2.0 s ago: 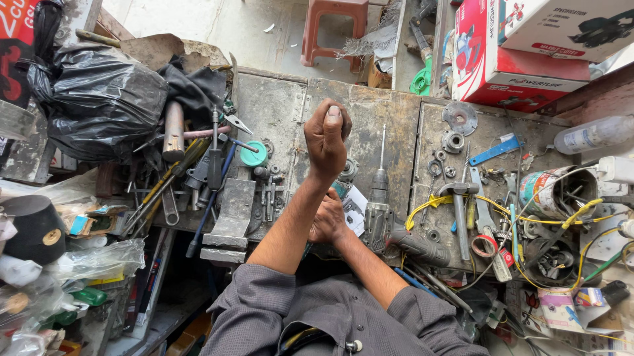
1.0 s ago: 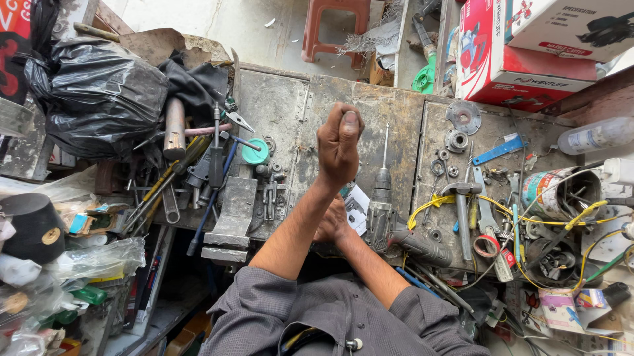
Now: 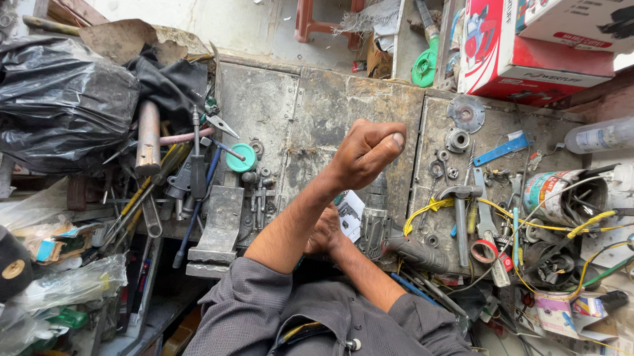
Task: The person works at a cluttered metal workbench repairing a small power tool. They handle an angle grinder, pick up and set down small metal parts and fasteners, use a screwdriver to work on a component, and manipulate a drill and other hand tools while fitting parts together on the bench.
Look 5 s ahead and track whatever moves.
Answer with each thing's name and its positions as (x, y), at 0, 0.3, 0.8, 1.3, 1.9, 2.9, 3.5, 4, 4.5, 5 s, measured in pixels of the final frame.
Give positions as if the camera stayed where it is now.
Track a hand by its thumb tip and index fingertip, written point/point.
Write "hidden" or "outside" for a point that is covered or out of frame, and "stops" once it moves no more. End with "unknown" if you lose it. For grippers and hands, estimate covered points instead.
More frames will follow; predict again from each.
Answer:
teal angle grinder with metal head: (333, 208) (327, 210) (323, 209) (319, 227) (331, 202) (338, 204) stops
yellow screwdriver with green handle: hidden hidden hidden (378, 156) (406, 181) (424, 206) stops
left hand: (395, 136)/(384, 148) (365, 130)/(363, 145) (364, 124)/(364, 135) (384, 164)/(379, 132) (367, 189)/(344, 166) (382, 177)/(356, 168) (383, 179)/(358, 173) stops
right hand: (292, 229)/(295, 222) (292, 225)/(292, 221) (296, 222)/(297, 217) (366, 165)/(370, 140) (422, 201)/(435, 185) (440, 229)/(442, 211) (436, 233)/(440, 213) (440, 230)/(443, 211) stops

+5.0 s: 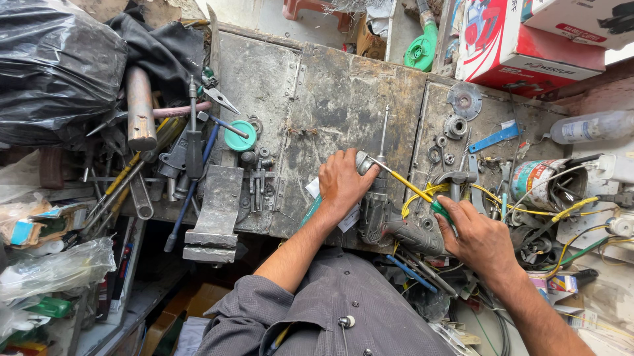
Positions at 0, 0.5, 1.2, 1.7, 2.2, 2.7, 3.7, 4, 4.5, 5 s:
left hand: (379, 167)/(354, 158) (379, 167)/(354, 157) (381, 184)/(354, 164) (383, 179)/(354, 169) (382, 174)/(354, 165) (383, 175)/(355, 163) (379, 174)/(351, 165) (381, 174)/(353, 164) (382, 176)/(353, 164) (384, 183)/(356, 169)
right hand: (437, 218)/(440, 198) (437, 217)/(440, 196) (444, 207)/(462, 207) (439, 213)/(458, 211) (438, 216)/(458, 214) (440, 216)/(457, 212) (434, 215)/(448, 211) (439, 217)/(449, 203) (439, 218)/(449, 205) (444, 221)/(454, 209)

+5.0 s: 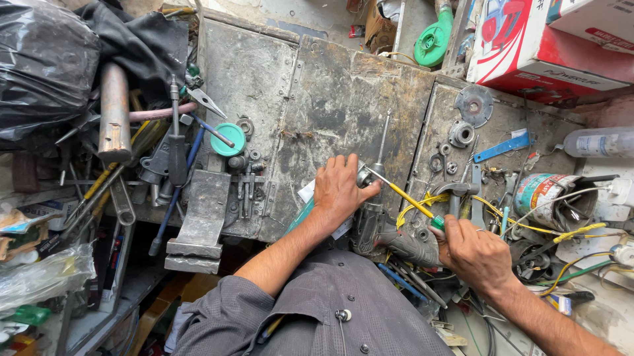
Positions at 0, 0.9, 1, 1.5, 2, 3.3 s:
yellow screwdriver with green handle: (419, 207) (414, 195) (413, 195) (403, 215) (410, 210) (415, 211)
left hand: (380, 187)/(352, 171) (377, 181)/(346, 163) (375, 175)/(345, 155) (360, 181)/(335, 156) (359, 179)/(337, 159) (365, 185)/(344, 169)
right hand: (439, 231)/(450, 219) (426, 216)/(435, 210) (424, 215)/(433, 207) (414, 239)/(425, 225) (423, 228)/(431, 216) (431, 231)/(438, 216)

